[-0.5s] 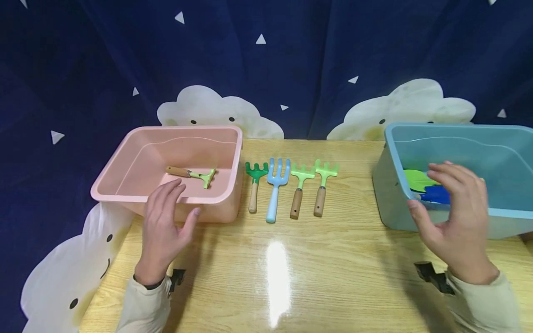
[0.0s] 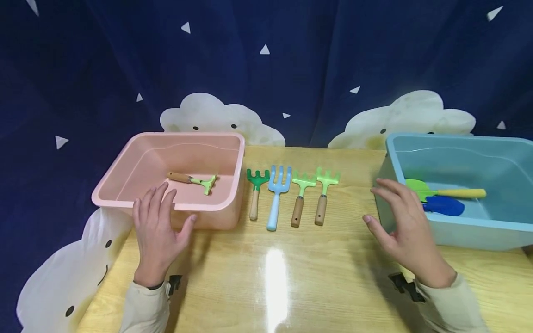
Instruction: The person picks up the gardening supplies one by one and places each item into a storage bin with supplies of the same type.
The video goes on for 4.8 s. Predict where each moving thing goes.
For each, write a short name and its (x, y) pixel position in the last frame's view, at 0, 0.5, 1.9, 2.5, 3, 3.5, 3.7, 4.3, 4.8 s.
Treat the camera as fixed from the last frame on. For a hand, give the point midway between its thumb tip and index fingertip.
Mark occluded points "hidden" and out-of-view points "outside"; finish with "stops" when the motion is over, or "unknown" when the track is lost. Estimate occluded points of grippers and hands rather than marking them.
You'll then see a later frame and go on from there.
right hand: (371, 202) (353, 205) (322, 206) (322, 205) (322, 199) (328, 194) (330, 195) (331, 193) (330, 197)

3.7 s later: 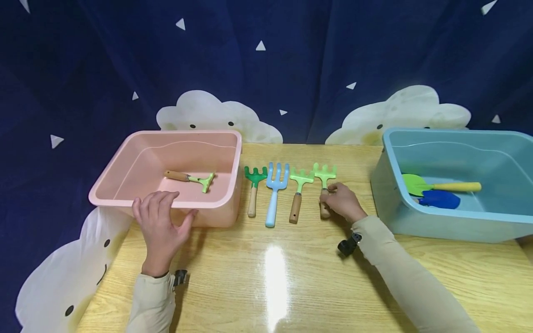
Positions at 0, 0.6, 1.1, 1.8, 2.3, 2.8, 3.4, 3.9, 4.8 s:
right hand: (328, 191) (329, 189) (328, 193) (330, 189) (325, 177) (311, 169) (292, 157) (265, 145) (201, 165)

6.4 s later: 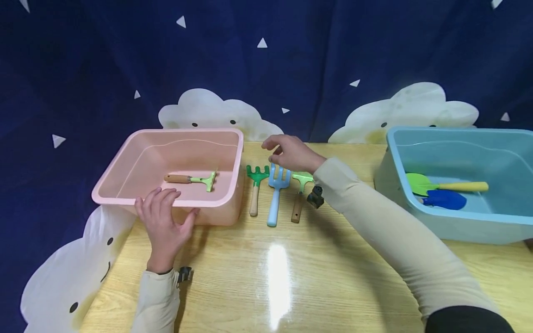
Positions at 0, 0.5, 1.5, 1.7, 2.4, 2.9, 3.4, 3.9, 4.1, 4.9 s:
right hand: (268, 153) (281, 170) (309, 191) (309, 192) (307, 194) (306, 191) (304, 193) (303, 194) (302, 195) (301, 201)

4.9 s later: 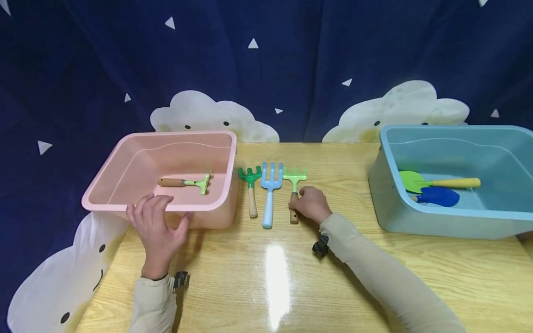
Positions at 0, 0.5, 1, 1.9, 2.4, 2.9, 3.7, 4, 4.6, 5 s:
light green hand rake with brown wooden handle: (294, 193) (298, 191) (299, 189) (299, 190) (302, 188) (301, 168) (277, 142) (260, 139) (237, 130) (206, 140)
right hand: (296, 201) (300, 194) (304, 190) (305, 197) (308, 194) (307, 177) (289, 155) (275, 150) (253, 143) (222, 151)

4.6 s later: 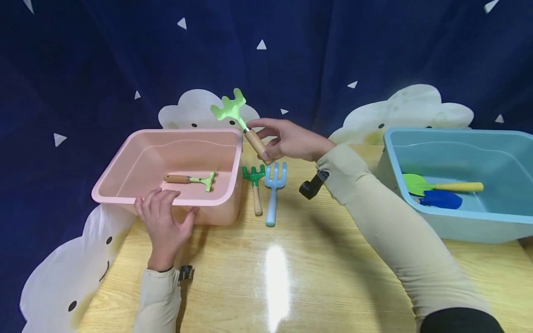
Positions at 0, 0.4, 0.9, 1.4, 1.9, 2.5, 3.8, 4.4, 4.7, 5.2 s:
light green hand rake with brown wooden handle: (245, 128) (217, 135) (189, 145) (176, 153) (180, 153) (197, 185) stops
right hand: (258, 141) (229, 149) (207, 158) (199, 167) (199, 167) (197, 153) (275, 179) (286, 196) (282, 197) (279, 199)

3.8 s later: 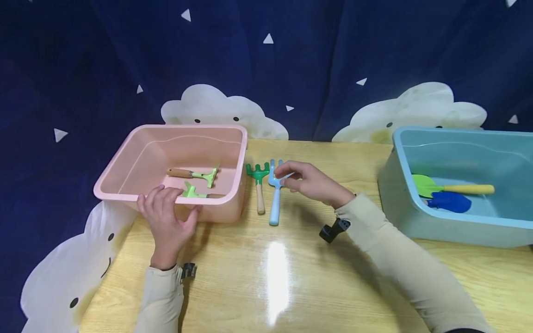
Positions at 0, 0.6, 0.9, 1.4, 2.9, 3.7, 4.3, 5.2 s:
light blue garden fork: (277, 191) (277, 191) (277, 191) (277, 191) (280, 189) (286, 185) stops
right hand: (280, 179) (290, 196) (286, 197) (283, 199) (282, 199) (290, 191) stops

